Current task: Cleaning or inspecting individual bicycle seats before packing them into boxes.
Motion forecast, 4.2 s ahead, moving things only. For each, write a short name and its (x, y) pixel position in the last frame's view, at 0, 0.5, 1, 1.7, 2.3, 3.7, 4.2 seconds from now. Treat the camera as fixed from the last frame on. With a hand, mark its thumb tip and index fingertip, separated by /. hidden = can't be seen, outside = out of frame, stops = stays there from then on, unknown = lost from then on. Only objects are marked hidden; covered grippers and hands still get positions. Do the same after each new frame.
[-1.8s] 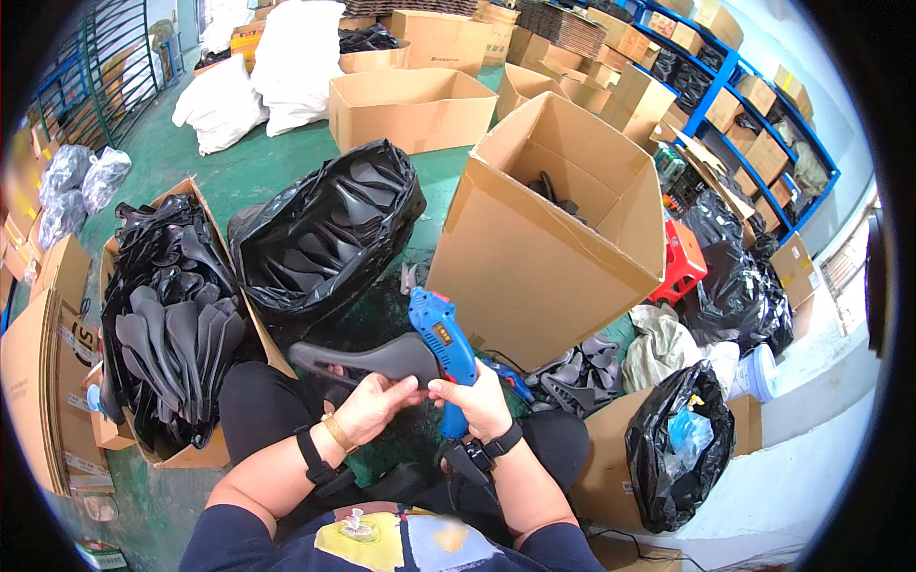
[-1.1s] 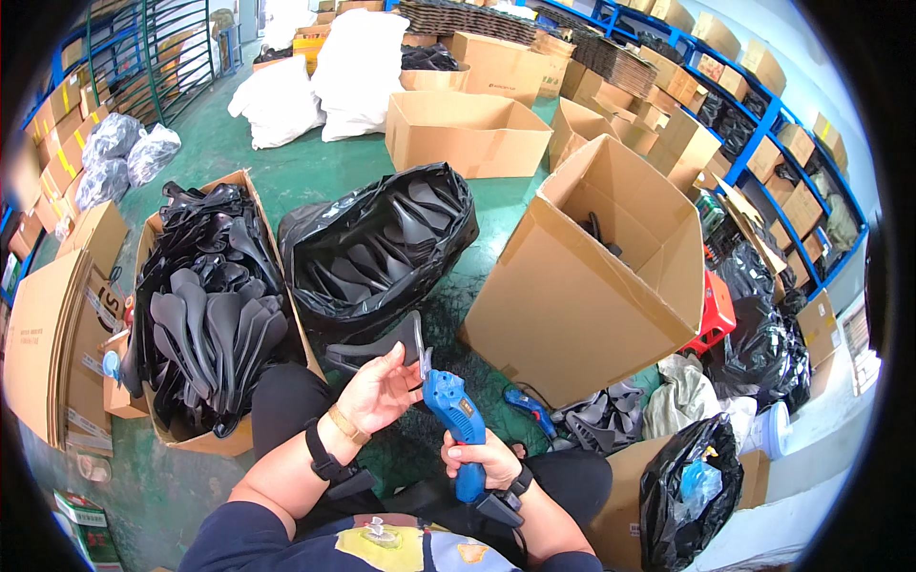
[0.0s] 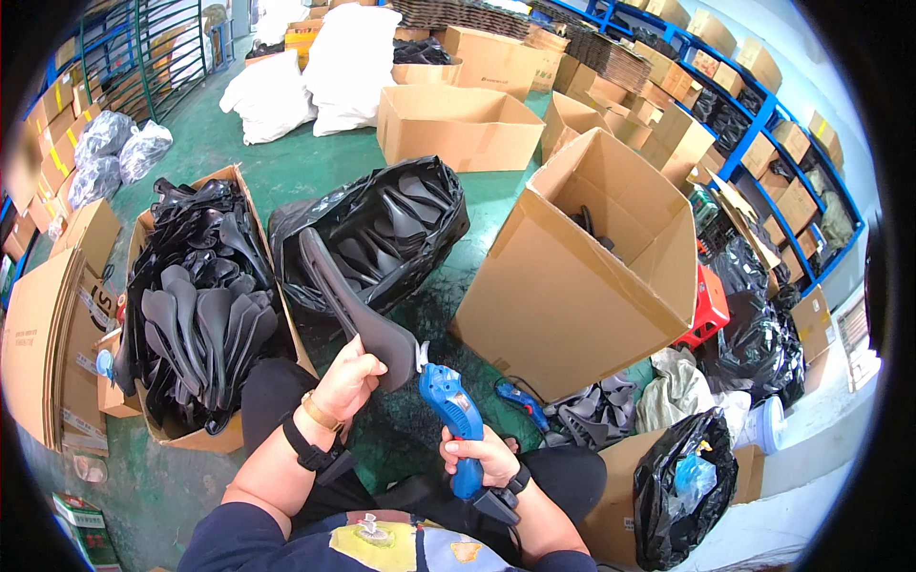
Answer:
black split bicycle seat pad: (359, 315) (385, 314) (384, 306) (391, 314) (416, 348) (399, 350) (363, 331)
blue electric scissors: (458, 416) (465, 412) (455, 425) (452, 434) (462, 419) (512, 366) (472, 412)
left hand: (383, 368)/(397, 334) (377, 365)/(395, 326) (370, 329)/(386, 337) (372, 330)/(390, 340) (398, 358)/(413, 374) (449, 403)/(454, 395) (388, 335)/(401, 333)

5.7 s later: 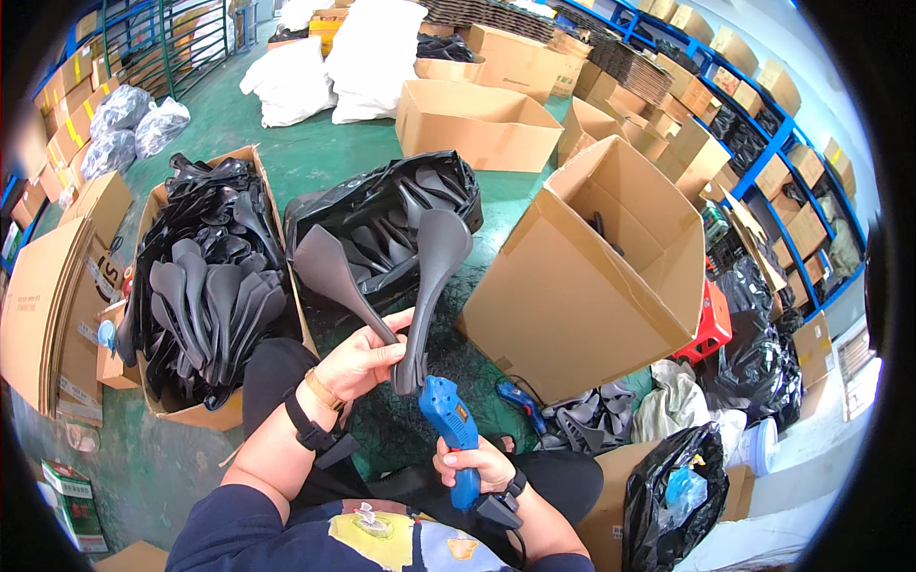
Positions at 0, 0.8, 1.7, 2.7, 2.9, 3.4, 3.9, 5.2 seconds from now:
black split bicycle seat pad: (394, 296) (414, 333) (425, 404) (407, 383) (410, 381) (402, 372) (406, 349) (397, 336)
blue electric scissors: (457, 428) (487, 371) (479, 367) (466, 397) (474, 389) (466, 409) (483, 395) (471, 391)
left hand: (404, 346)/(422, 311) (419, 385)/(442, 352) (427, 359)/(432, 350) (398, 328)/(407, 317) (397, 326)/(404, 318) (395, 322)/(405, 310) (400, 319)/(417, 303) (419, 341)/(428, 348)
right hand: (449, 459)/(442, 452) (464, 400)/(467, 394) (468, 395)/(465, 387) (454, 425)/(451, 419) (462, 419)/(458, 413) (454, 437)/(450, 430) (469, 424)/(468, 415) (463, 420)/(457, 415)

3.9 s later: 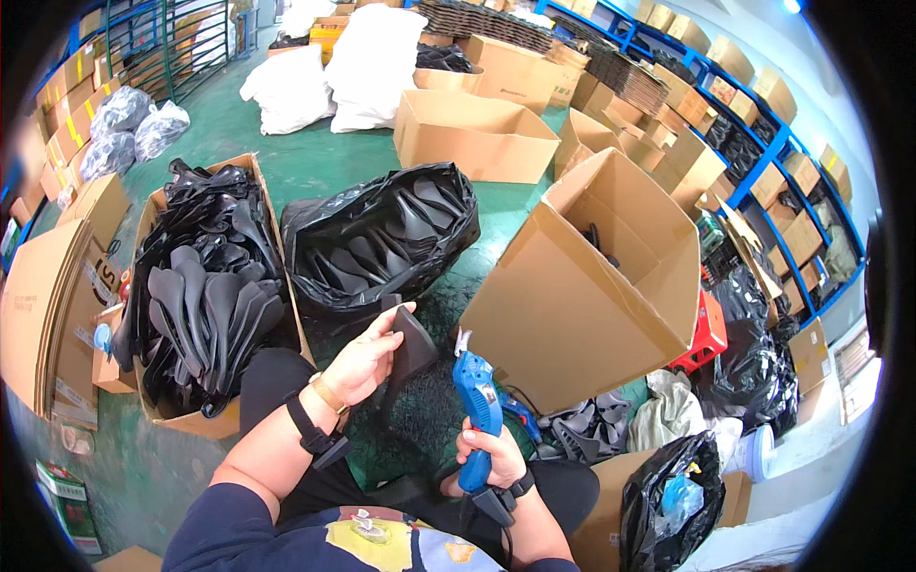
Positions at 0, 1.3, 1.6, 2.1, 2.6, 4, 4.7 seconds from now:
black split bicycle seat pad: (405, 360) (397, 347) (393, 358) (408, 360) (413, 367) (440, 363) (428, 344)
blue electric scissors: (481, 406) (469, 402) (484, 373) (463, 428) (459, 428) (518, 375) (492, 396)
left hand: (400, 330)/(417, 315) (419, 352)/(427, 359) (428, 363)/(432, 364) (402, 330)/(410, 348) (411, 343)/(414, 356) (439, 402)/(433, 397) (428, 366)/(405, 324)
right hand: (467, 434)/(466, 426) (461, 431)/(455, 426) (469, 402)/(467, 395) (451, 454)/(450, 447) (447, 456)/(446, 450) (493, 398)/(507, 384) (475, 428)/(469, 411)

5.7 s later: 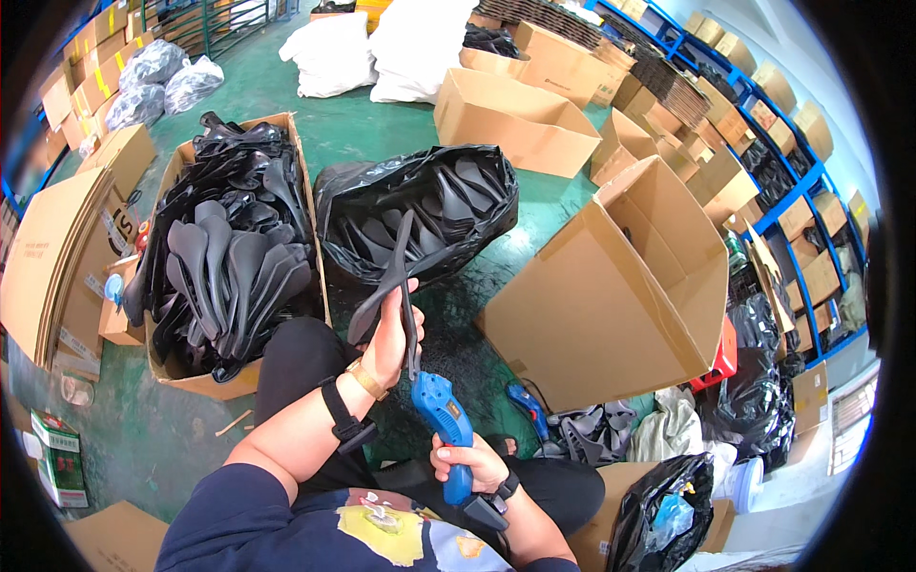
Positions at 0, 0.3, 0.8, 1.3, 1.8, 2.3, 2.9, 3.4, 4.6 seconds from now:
black split bicycle seat pad: (395, 290) (407, 295) (414, 296) (428, 307) (428, 327) (430, 346) (434, 353) (460, 341) hidden
blue electric scissors: (449, 422) (458, 414) (458, 427) (460, 420) (469, 406) (477, 392) (490, 385) (532, 396) (596, 349)
left hand: (392, 284)/(420, 289) (405, 295)/(431, 285) (418, 298)/(445, 283) (426, 317)/(454, 293) (435, 354)/(441, 313) (440, 362)/(444, 353) (437, 355)/(447, 353) (440, 353)/(439, 307) outside
right hand: (442, 452)/(436, 445) (448, 443)/(442, 436) (450, 460)/(444, 451) (449, 450)/(447, 445) (456, 432)/(454, 429) (462, 416)/(458, 411) (470, 406)/(477, 398) (512, 427)/(503, 405) (592, 356)/(582, 343)

